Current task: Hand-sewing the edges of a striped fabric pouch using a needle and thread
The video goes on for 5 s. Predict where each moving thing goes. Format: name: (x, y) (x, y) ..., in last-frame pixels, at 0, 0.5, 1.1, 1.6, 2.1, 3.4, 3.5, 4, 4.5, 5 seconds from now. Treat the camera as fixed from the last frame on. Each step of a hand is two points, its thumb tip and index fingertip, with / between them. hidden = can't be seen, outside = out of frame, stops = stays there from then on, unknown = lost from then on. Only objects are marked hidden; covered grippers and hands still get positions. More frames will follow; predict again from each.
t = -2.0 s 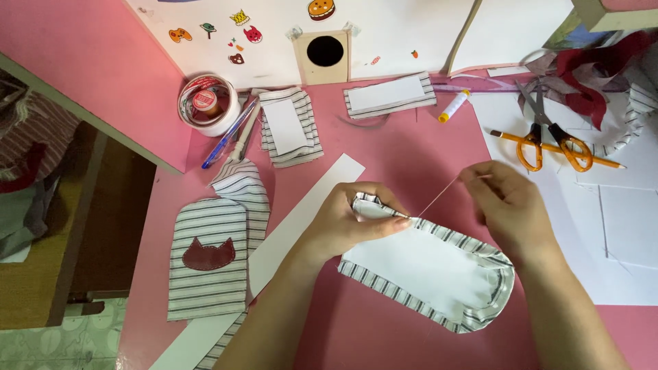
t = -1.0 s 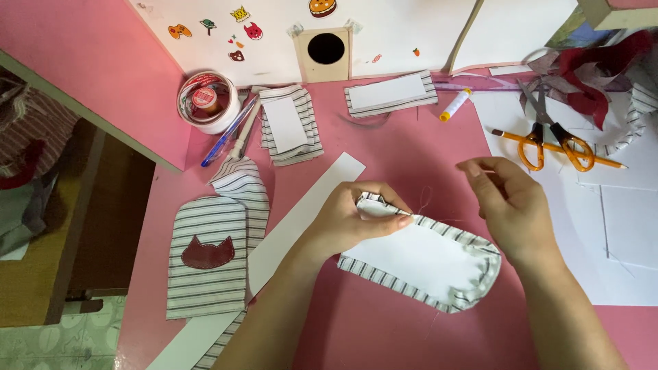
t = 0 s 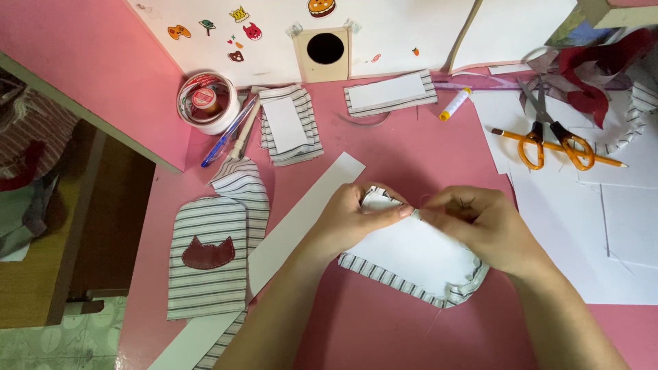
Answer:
striped fabric pouch panel with white backing: (413, 251) (421, 258) (424, 267) (423, 267) (424, 259) (408, 250) (410, 246) (407, 240) (401, 229) (401, 218)
sewing needle with white thread: (419, 211) (448, 181) (427, 219) (424, 222) (420, 212) (404, 206) (438, 192) (472, 174) (503, 158) (458, 179)
left hand: (410, 218)/(404, 216) (411, 221)/(409, 214) (414, 226)/(412, 221) (416, 224)/(415, 211) (414, 222)/(411, 210) (404, 209)/(401, 206) (406, 204)/(397, 204) (400, 204)/(394, 202) (392, 193)/(387, 193) (386, 185)/(381, 183)
right hand: (429, 214)/(426, 203) (458, 191)/(446, 174) (432, 218)/(431, 215) (424, 226)/(427, 223) (418, 233)/(425, 221) (418, 206)/(417, 205) (454, 191)/(452, 194) (451, 189)/(465, 176) (504, 158)/(507, 164) (510, 173)/(525, 136)

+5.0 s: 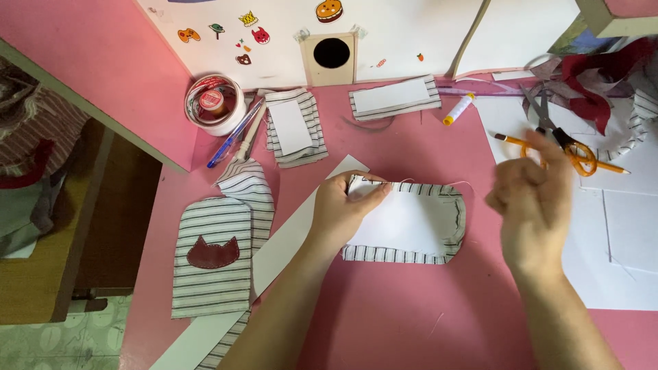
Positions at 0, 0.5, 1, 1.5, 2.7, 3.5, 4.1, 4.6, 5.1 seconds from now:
striped fabric pouch panel with white backing: (403, 220) (412, 225) (411, 226) (416, 220) (414, 224) (410, 234) (377, 169) (441, 257) (440, 277)
sewing needle with white thread: (460, 182) (417, 201) (417, 202) (420, 201) (411, 187) (535, 177) (469, 205) (426, 224) (488, 196)
left hand: (389, 187)/(384, 186) (407, 197)/(401, 191) (412, 199)/(405, 192) (411, 201)/(413, 200) (407, 200)/(410, 192) (395, 195)/(388, 195) (343, 154)/(338, 156) (426, 223)/(417, 209) (429, 236)/(420, 230)
right hand: (511, 178)/(527, 141) (428, 214)/(420, 215) (429, 214)/(422, 218) (428, 210)/(419, 214) (423, 211)/(415, 210) (532, 160)/(526, 165) (508, 211)/(520, 172) (433, 222)/(423, 218) (521, 165)/(521, 169)

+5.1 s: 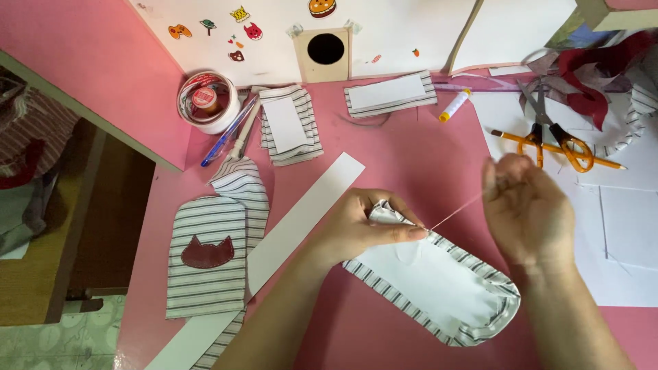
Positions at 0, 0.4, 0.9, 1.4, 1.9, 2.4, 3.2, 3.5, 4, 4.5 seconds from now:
striped fabric pouch panel with white backing: (434, 275) (430, 263) (432, 267) (430, 268) (416, 254) (412, 249) (417, 254) (423, 262) (423, 263) (430, 262)
sewing needle with white thread: (483, 192) (473, 188) (459, 182) (427, 206) (422, 213) (416, 212) (426, 207) (424, 215) (422, 220) (420, 212)
left hand: (423, 233)/(414, 228) (408, 213)/(398, 208) (404, 214)/(393, 206) (407, 215)/(398, 210) (413, 219)/(409, 214) (412, 208)/(396, 214) (407, 216)/(408, 214) (411, 222)/(411, 218) (408, 221)/(407, 221) (407, 221)/(405, 212)
right hand: (516, 161)/(516, 165) (438, 216)/(434, 227) (473, 179)/(458, 170) (434, 212)/(430, 213) (431, 214)/(425, 210) (422, 222)/(418, 221) (444, 203)/(442, 205) (432, 216)/(428, 212) (429, 220)/(425, 217) (419, 224)/(419, 218)

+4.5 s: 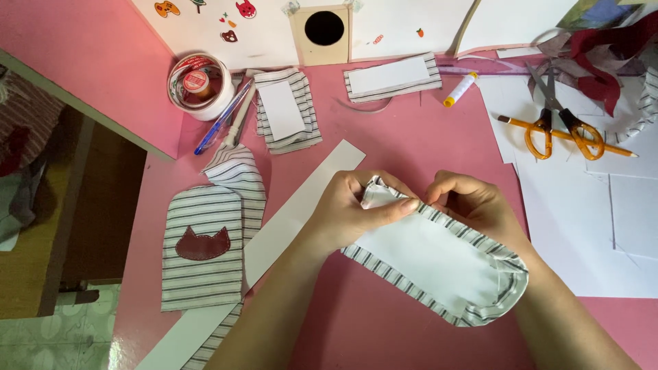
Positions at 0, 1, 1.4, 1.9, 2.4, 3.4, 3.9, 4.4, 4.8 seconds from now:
striped fabric pouch panel with white backing: (436, 255) (437, 257) (418, 233) (406, 210) (366, 175) (423, 199) (428, 204) (429, 202) (377, 154)
sewing needle with white thread: (425, 202) (441, 204) (419, 191) (499, 158) (469, 169) (414, 190) (426, 187) (419, 179) (425, 197)
left hand: (412, 212)/(410, 203) (421, 210)/(419, 209) (408, 191)/(400, 196) (385, 172)/(367, 186) (341, 141)/(334, 158) (409, 181)/(408, 175) (408, 193)/(416, 185) (409, 190)/(417, 184) (351, 148)/(347, 142)
right hand: (423, 215)/(424, 209) (438, 207)/(428, 195) (424, 200)/(426, 182) (561, 161)/(567, 162) (644, 181)/(649, 199) (428, 198)/(416, 195) (434, 196)/(422, 198) (427, 194)/(410, 201) (414, 218)/(413, 195)

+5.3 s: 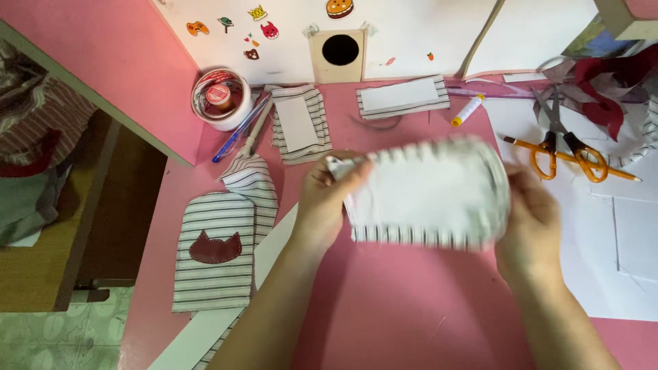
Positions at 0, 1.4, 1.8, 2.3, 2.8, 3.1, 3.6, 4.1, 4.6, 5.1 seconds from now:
striped fabric pouch panel with white backing: (424, 195) (450, 276) (448, 272) (448, 273) (443, 270) (437, 270) (428, 263) (428, 257) (438, 261) (440, 262)
sewing needle with white thread: hidden (432, 218) (499, 173) (455, 216) (462, 191) (469, 185) (435, 220) (430, 215) stops
left hand: (367, 170)/(361, 163) (426, 226)/(419, 219) (418, 221)/(412, 209) (422, 220)/(414, 214) (419, 221)/(412, 212) (424, 226)/(418, 221) (429, 218)/(421, 217) (423, 214)/(410, 221) (422, 220)/(419, 221) (421, 220)/(418, 221)
right hand: (507, 186)/(492, 183) (442, 213)/(425, 218) (483, 175)/(475, 180) (455, 212)/(463, 224) (465, 184)/(462, 206) (466, 185)/(459, 187) (432, 228)/(438, 237) (435, 217)/(438, 222) (448, 217)/(445, 213) (444, 215)/(442, 213)

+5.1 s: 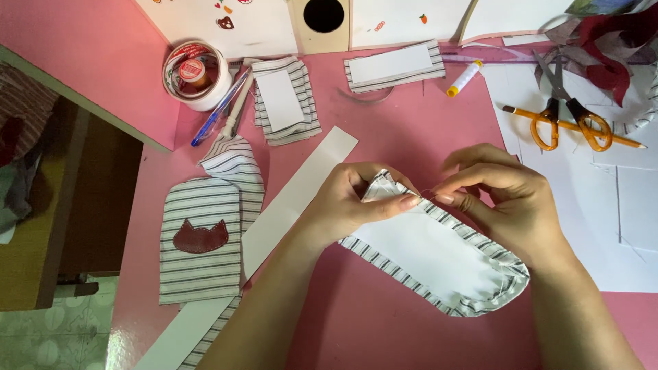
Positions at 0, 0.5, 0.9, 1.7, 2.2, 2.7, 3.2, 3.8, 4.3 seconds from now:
striped fabric pouch panel with white backing: (436, 247) (434, 251) (433, 262) (420, 240) (410, 227) (369, 167) (427, 194) (434, 197) (436, 203)
sewing needle with white thread: (430, 195) (429, 199) (430, 207) (468, 194) (498, 183) (457, 179) (423, 175) (419, 185) (431, 179)
left hand: (415, 202)/(412, 203) (414, 203)/(412, 203) (420, 207)/(416, 207) (414, 195)/(389, 205) (401, 183)/(380, 192) (338, 134)/(319, 164) (406, 170)/(405, 163) (414, 179)/(408, 172) (415, 186)/(424, 183)
right hand: (440, 195)/(438, 192) (439, 201)/(435, 195) (433, 203)/(432, 203) (440, 195)/(437, 174) (500, 179)/(499, 191) outside (439, 192)/(425, 187) (438, 194)/(425, 190) (438, 186)/(427, 193)

